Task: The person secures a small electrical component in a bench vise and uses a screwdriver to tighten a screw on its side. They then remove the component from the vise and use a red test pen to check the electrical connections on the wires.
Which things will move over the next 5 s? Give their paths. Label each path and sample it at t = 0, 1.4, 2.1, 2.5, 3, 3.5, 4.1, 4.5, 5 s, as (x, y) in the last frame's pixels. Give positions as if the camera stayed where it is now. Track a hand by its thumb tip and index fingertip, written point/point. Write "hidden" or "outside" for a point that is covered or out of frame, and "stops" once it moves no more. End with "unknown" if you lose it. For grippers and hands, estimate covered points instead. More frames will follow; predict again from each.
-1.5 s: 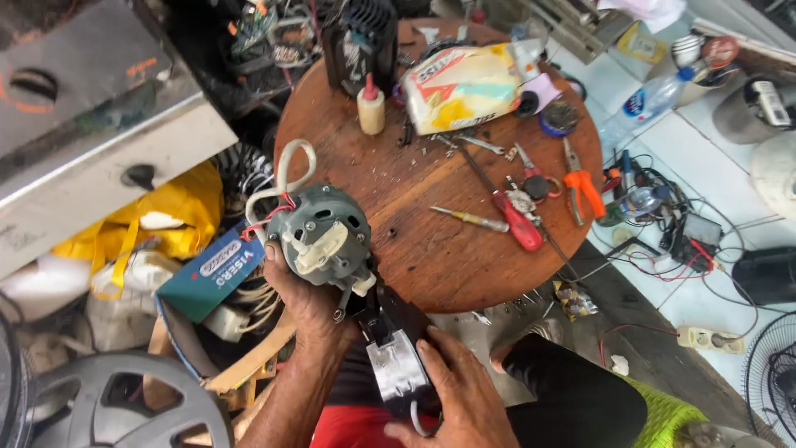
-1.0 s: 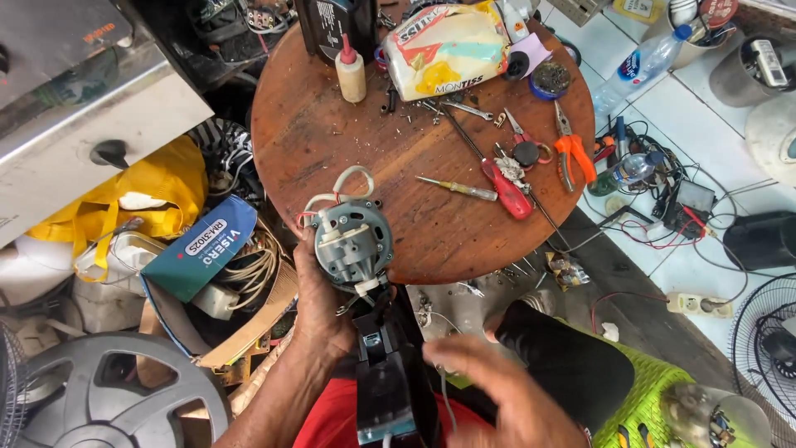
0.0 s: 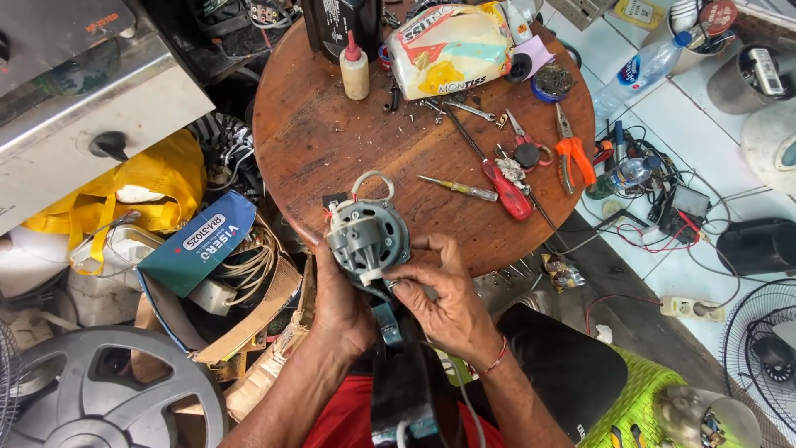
grey fan motor with black neck bracket and wires: (369, 253) (418, 259) (443, 259) (412, 259) (404, 247) (266, 224) (238, 237) (233, 244) (247, 273)
left hand: (341, 225)/(383, 234) (417, 305)/(433, 284) (435, 310)/(445, 251) (414, 297)/(395, 207) (413, 295)/(399, 200) (288, 259)/(205, 176) (257, 265)/(183, 204) (259, 275)/(178, 213) (191, 235)/(235, 234)
right hand: (398, 282)/(386, 273) (435, 305)/(428, 296) (457, 297)/(457, 285) (429, 295)/(433, 285) (422, 284)/(426, 278) (453, 127)/(456, 121) (441, 131)/(440, 118) (456, 110)/(450, 107) (449, 114)/(442, 112)

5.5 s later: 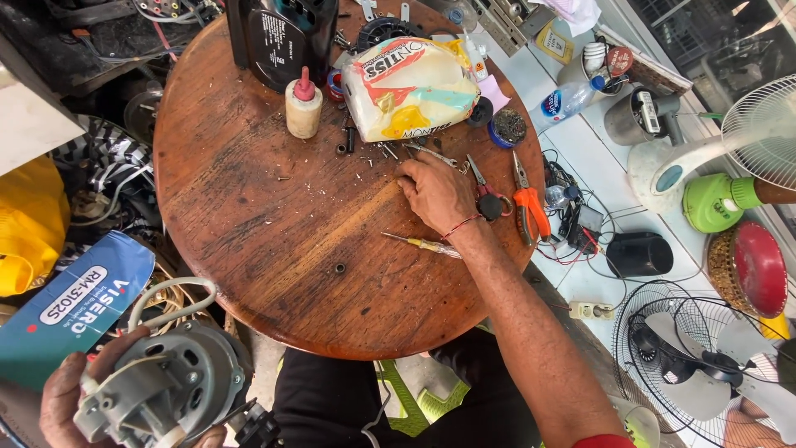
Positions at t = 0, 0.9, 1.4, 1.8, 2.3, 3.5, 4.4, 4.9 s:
grey fan motor with black neck bracket and wires: (172, 387) (306, 420) (349, 423) (357, 426) (356, 417) (338, 429) (284, 354) (286, 329)
small metal screw: (400, 175) outside outside outside (398, 430) hidden hidden hidden
left hand: (73, 370)/(100, 332) outside/(256, 346) outside/(328, 356) (397, 447)/(341, 359) (400, 436)/(334, 361) outside/(294, 360) (323, 364)/(235, 302) (322, 341)/(246, 278)
right hand: (402, 180)/(402, 174) outside outside outside outside/(406, 429) (470, 299)/(460, 281) (466, 265)/(480, 232) (437, 265)/(440, 247)

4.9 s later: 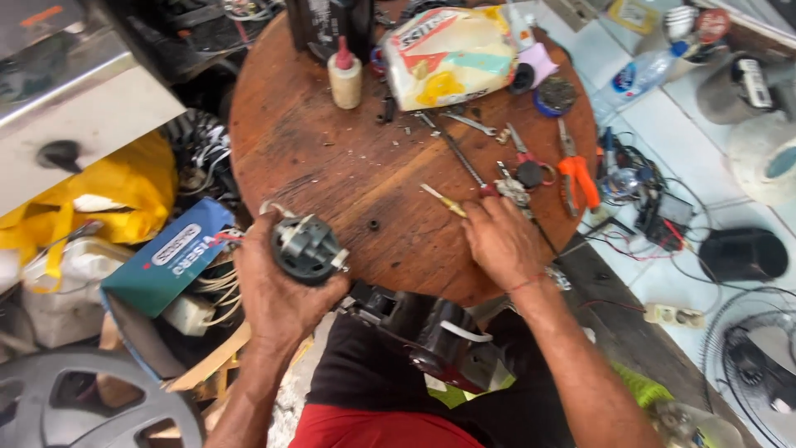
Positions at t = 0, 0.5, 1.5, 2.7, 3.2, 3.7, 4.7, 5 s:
small yellow test-pen screwdriver: (453, 205) (394, 314) (427, 307) (326, 373) (370, 297) (360, 297) (369, 301) (370, 300)
left hand: (342, 272)/(279, 205) (338, 272)/(271, 213) (340, 260)/(282, 210) (319, 272)/(275, 203) (316, 273)/(274, 201) (326, 269)/(276, 202) stops
right hand: (463, 225)/(468, 209) (412, 347)/(410, 310) (452, 340)/(444, 309) (359, 390)/(351, 357) (391, 319)/(392, 300) (380, 315)/(368, 291) (396, 314)/(377, 303) (396, 312)/(376, 301)

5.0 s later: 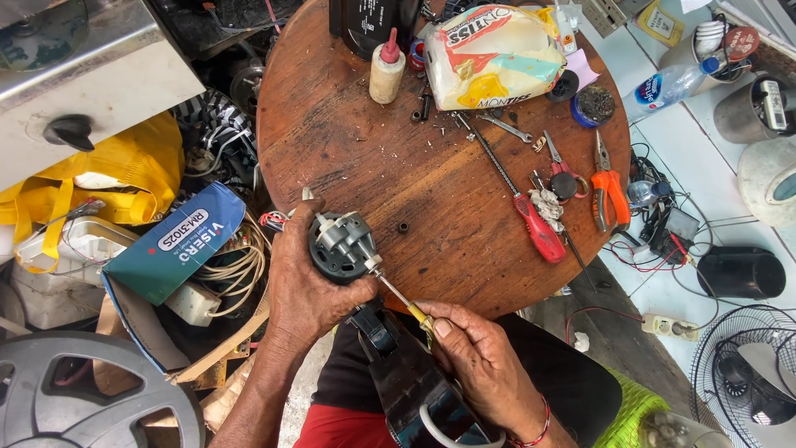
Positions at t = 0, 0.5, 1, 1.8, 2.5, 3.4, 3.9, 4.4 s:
grey fan motor with black neck bracket and wires: (345, 254) (351, 258) (358, 261) (363, 266) stops
small yellow test-pen screwdriver: (415, 311) (422, 313) (430, 313) (434, 317) (442, 315) stops
small metal screw: (377, 273) (385, 277) (393, 282) (399, 286) stops
left hand: (370, 275)/(325, 208) (376, 281)/(334, 213) (380, 287)/(338, 214) (386, 291)/(343, 219) (387, 294)/(351, 220) stops
right hand: (438, 324)/(413, 308) (429, 336)/(426, 313) (433, 333)/(431, 309) (446, 314)/(415, 330) (442, 330)/(440, 311) (438, 342)/(439, 333) (442, 335)/(441, 326) (443, 333)/(441, 311)

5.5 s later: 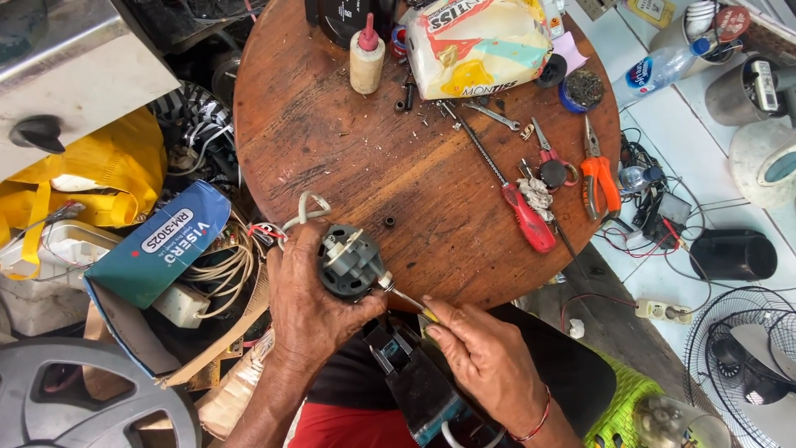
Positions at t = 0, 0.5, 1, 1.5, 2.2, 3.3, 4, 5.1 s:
grey fan motor with black neck bracket and wires: (351, 268) (351, 266) (351, 265) (349, 264) (357, 264) (375, 254) (362, 258) (382, 277)
small yellow test-pen screwdriver: (428, 314) (427, 314) (426, 314) (423, 311) (454, 204) (465, 196) stops
left hand: (378, 293)/(340, 233) (380, 288)/(341, 229) (377, 287)/(340, 225) (375, 285)/(331, 216) (383, 288)/(337, 221) (412, 279)/(359, 203) (310, 272)/(296, 237) (426, 360)/(346, 293)
right hand: (430, 331)/(427, 299) (431, 330)/(426, 299) (427, 327)/(414, 298) (432, 323)/(408, 293) (463, 223)/(457, 198) (450, 388)/(496, 324) (453, 382)/(498, 326) (430, 402)/(503, 357)

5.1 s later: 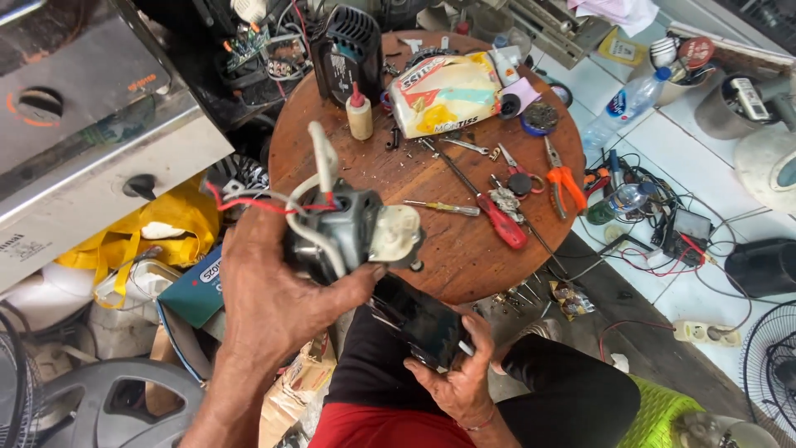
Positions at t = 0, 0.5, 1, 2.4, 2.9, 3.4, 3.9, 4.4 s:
grey fan motor with black neck bracket and wires: (351, 239) (474, 183) (478, 192) (447, 204) (441, 209) (434, 224) (460, 243) (445, 246)
left hand: (367, 272)/(313, 227) (539, 254)/(461, 107) (522, 232)/(475, 148) (466, 245)/(427, 143) (448, 250)/(424, 137) (442, 279)/(423, 161) (460, 292)/(449, 184) (445, 304)/(437, 175)
right hand: (411, 364)/(466, 318) (437, 315)/(491, 251) (443, 293)/(483, 239) (556, 151)/(591, 71) (535, 216)/(539, 174) (479, 264)/(485, 223) (510, 234)/(519, 225) (557, 257)/(550, 209)

